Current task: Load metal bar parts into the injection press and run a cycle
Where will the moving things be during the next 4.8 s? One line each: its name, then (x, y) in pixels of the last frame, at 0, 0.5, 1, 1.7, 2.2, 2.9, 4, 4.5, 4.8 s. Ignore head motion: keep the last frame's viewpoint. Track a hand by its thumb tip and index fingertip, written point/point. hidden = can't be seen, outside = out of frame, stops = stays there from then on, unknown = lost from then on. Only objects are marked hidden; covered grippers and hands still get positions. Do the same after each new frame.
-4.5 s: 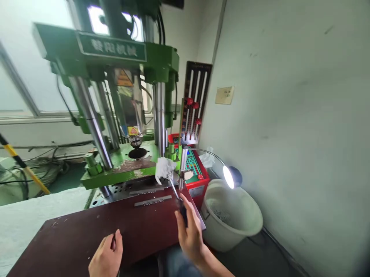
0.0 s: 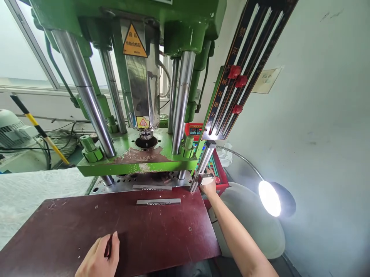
right hand: (200, 180)/(200, 174) (200, 179)/(200, 173) (200, 179)/(200, 170) (201, 178)/(200, 170) (202, 178)/(201, 169) (203, 176)/(204, 167) (202, 178)/(201, 165) (200, 178)/(200, 167) (200, 178)/(201, 168)

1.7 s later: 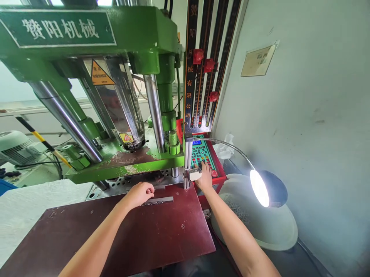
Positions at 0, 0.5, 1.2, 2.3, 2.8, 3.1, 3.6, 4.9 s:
left hand: (153, 195)/(152, 199) (151, 195)/(150, 199) (169, 184)/(168, 186) (178, 225)/(181, 221) (151, 207)/(151, 202) (139, 210)/(139, 203) (140, 208)/(138, 202) (124, 167)/(125, 167)

